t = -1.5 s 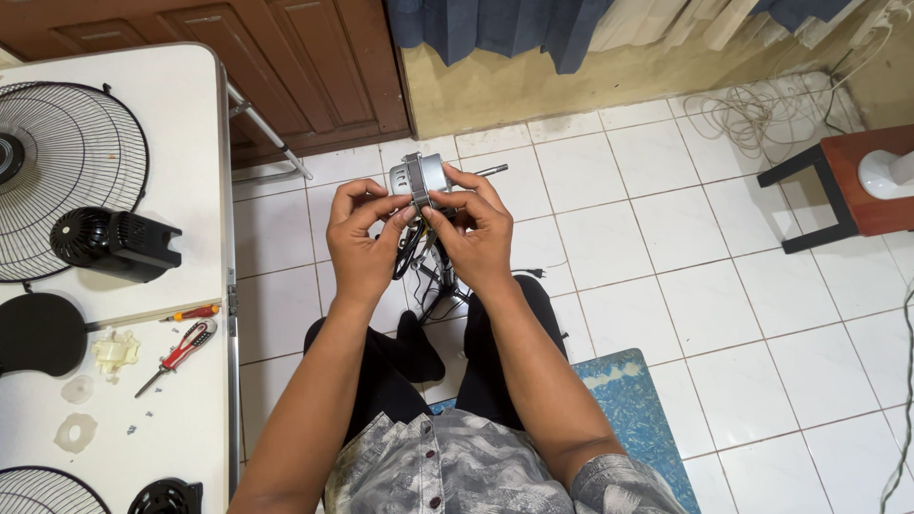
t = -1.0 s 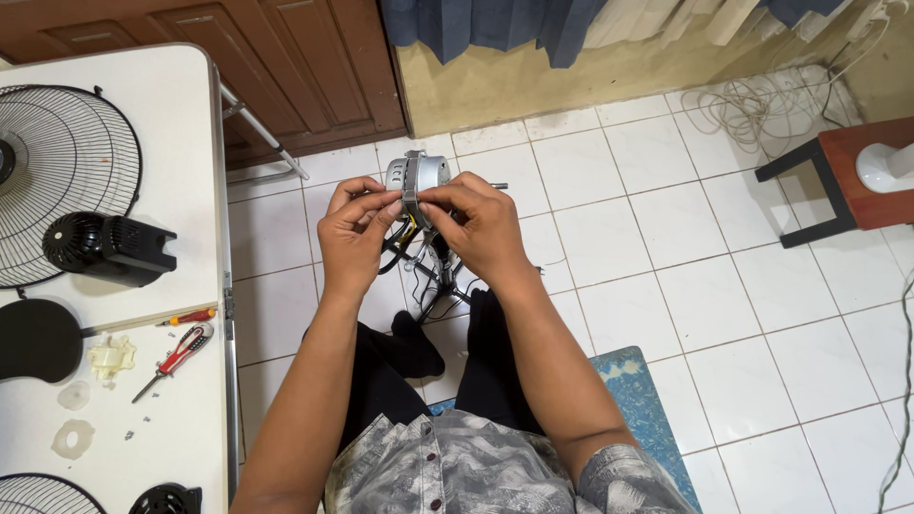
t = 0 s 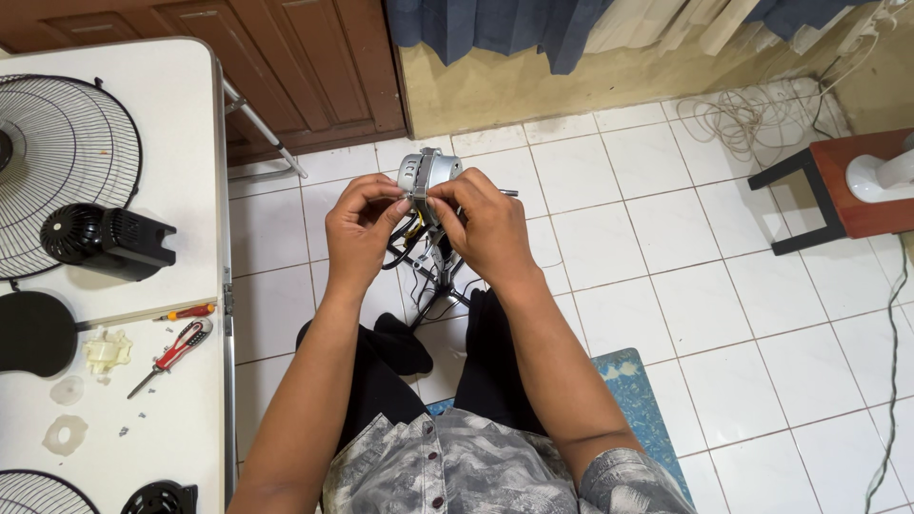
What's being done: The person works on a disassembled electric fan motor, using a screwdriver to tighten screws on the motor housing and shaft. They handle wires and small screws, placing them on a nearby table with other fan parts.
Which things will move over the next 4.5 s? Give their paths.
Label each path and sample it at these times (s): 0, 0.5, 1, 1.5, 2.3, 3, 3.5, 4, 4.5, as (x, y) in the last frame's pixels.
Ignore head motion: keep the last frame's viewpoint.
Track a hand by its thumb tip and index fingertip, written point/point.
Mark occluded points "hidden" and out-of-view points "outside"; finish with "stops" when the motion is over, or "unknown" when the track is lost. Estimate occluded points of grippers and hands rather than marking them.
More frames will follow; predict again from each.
silver fan motor with shaft: (427, 174) (428, 174) (429, 175) (448, 180) stops
stars-and-stripes handled screwdriver: (169, 357) (169, 357) (169, 357) (169, 357) (169, 357) (167, 364) (133, 384) (282, 318) (468, 268)
left hand: (407, 203)/(402, 194) (406, 204)/(406, 196) (408, 209)/(395, 184) (395, 206)/(391, 189) (208, 364)/(198, 356) (157, 423)/(126, 421) (81, 409)/(76, 388) (234, 298)/(234, 275) (389, 227)/(375, 200)
right hand: (429, 200)/(435, 195) (430, 202)/(435, 194) (430, 204)/(435, 192) (437, 225)/(439, 216) (234, 333)/(228, 323) (211, 338)/(189, 337) (185, 374)/(160, 363) (311, 324)/(299, 295) (467, 282)/(472, 255)

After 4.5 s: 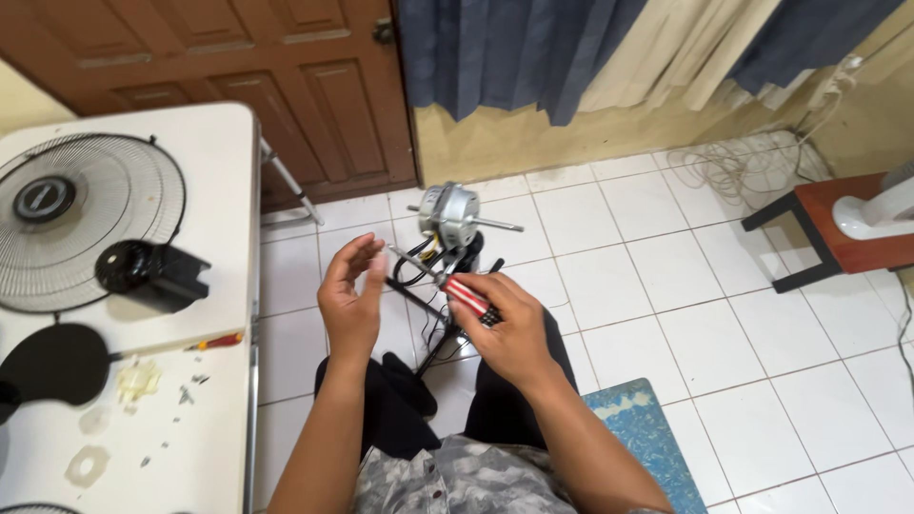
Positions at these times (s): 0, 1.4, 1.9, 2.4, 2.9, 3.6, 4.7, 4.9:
stars-and-stripes handled screwdriver: (453, 288) (495, 246) (493, 240) (475, 247) (488, 248) (479, 247) stops
left hand: (384, 256)/(372, 233) (429, 235)/(413, 218) (423, 230)/(411, 215) (418, 227)/(407, 210) (427, 223)/(416, 204) (445, 228)/(414, 202) stops
right hand: (453, 304)/(457, 279) (500, 268)/(497, 246) (499, 262)/(519, 248) (475, 265)/(502, 258) (498, 280)/(520, 258) (481, 277)/(513, 259) (478, 267)/(516, 255) (480, 262)/(512, 242)

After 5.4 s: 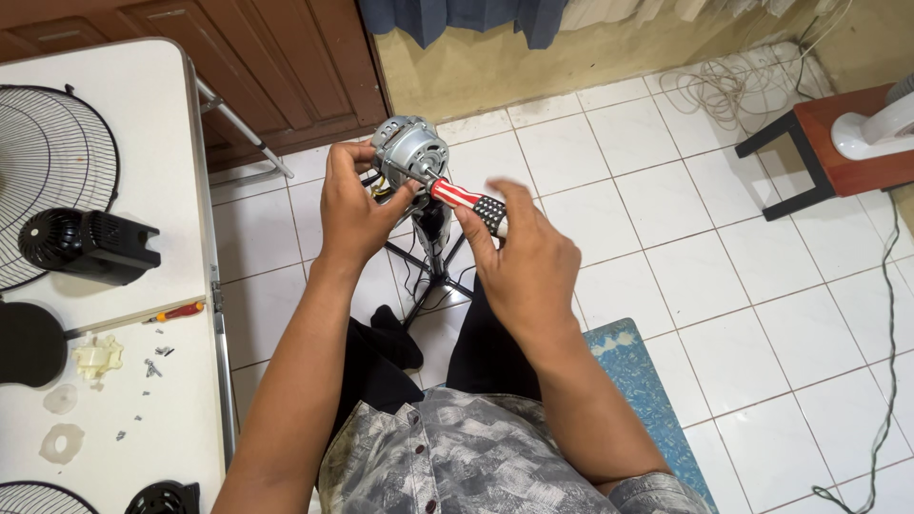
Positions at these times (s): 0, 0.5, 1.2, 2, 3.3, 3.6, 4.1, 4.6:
stars-and-stripes handled screwdriver: (446, 191) (446, 196) (441, 208) (450, 199) (437, 201) (433, 206) (439, 210) (439, 200)
right hand: (457, 210)/(495, 180) (463, 210)/(501, 211) (450, 244)/(486, 209) (467, 198)/(497, 204) (448, 230)/(491, 208) (444, 251)/(490, 204) (445, 252)/(496, 212) (447, 238)/(496, 200)

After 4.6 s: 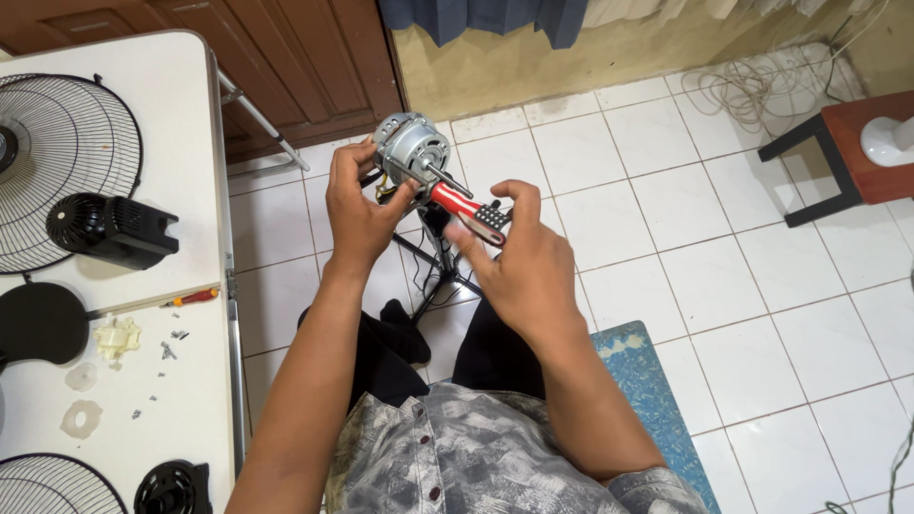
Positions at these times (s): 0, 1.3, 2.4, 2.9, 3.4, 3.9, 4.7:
right hand: (455, 235)/(505, 198) (465, 218)/(507, 213) (472, 216)/(508, 199) (468, 216)/(500, 202) (459, 233)/(500, 226) (470, 253)/(501, 210) (456, 259)/(502, 217)

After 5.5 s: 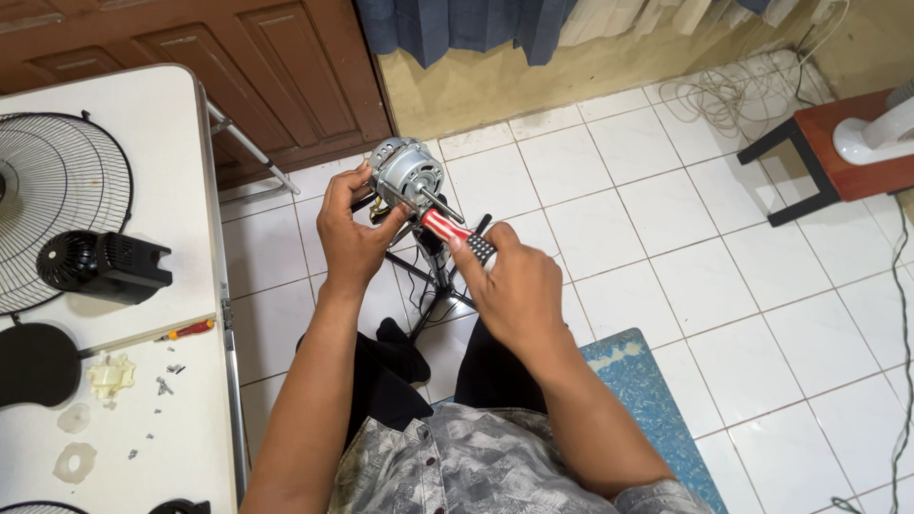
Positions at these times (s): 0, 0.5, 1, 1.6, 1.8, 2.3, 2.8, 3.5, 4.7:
right hand: (453, 247)/(486, 246) (452, 254)/(487, 228) (438, 254)/(471, 230) (446, 250)/(472, 227) (442, 255)/(473, 216) (437, 262)/(473, 221) (433, 254)/(452, 227) (424, 247)/(438, 229) (423, 255)/(424, 214)

